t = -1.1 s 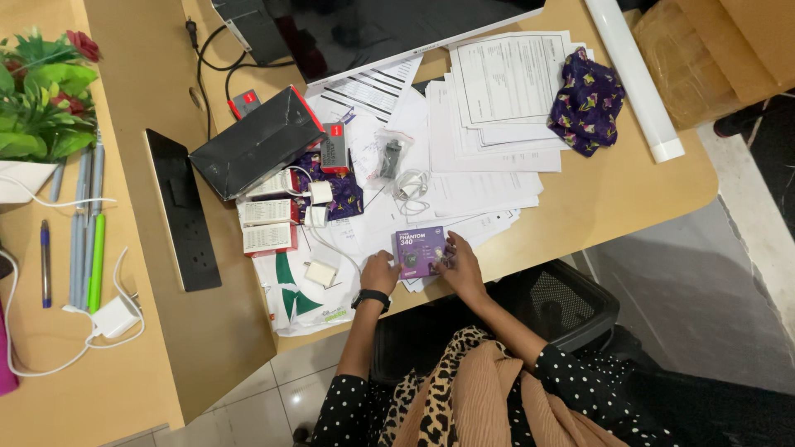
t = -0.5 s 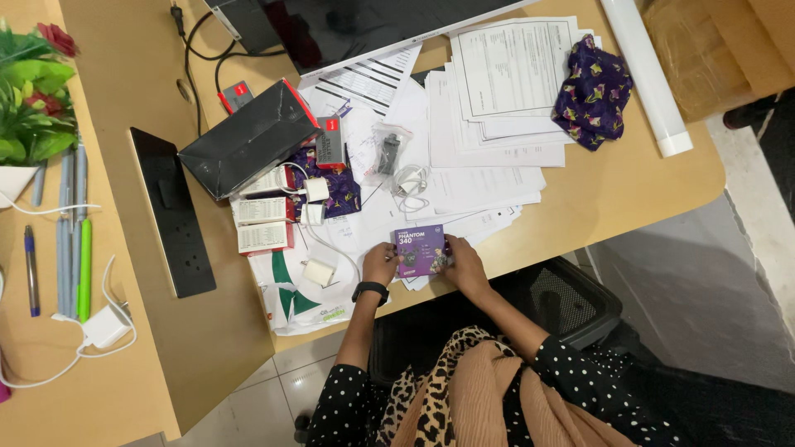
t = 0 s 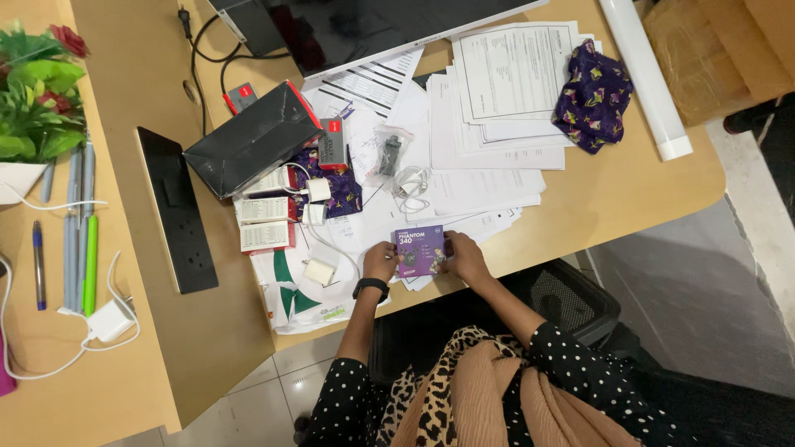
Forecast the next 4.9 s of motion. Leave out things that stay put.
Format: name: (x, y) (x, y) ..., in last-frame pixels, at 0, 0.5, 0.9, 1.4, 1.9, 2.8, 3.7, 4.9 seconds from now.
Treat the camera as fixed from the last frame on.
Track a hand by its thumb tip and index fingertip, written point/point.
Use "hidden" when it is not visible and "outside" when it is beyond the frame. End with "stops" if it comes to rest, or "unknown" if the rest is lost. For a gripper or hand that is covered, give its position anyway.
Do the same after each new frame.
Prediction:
purple Phantom 340 box: (419, 251) (420, 256) (420, 259) (428, 258) (535, 243) outside outside outside
left hand: (401, 259)/(396, 249) (391, 259)/(393, 245) (399, 264)/(396, 248) (406, 265)/(397, 247) (474, 252)/(464, 230) (749, 208)/(739, 185) (759, 191)/(738, 181) (408, 226)/(397, 212)
right hand: (438, 271)/(444, 235) (435, 269)/(444, 248) (437, 279)/(440, 249) (452, 271)/(455, 243) (532, 260)/(525, 238) outside/(785, 250) (790, 212)/(779, 214) (466, 198)/(474, 181)

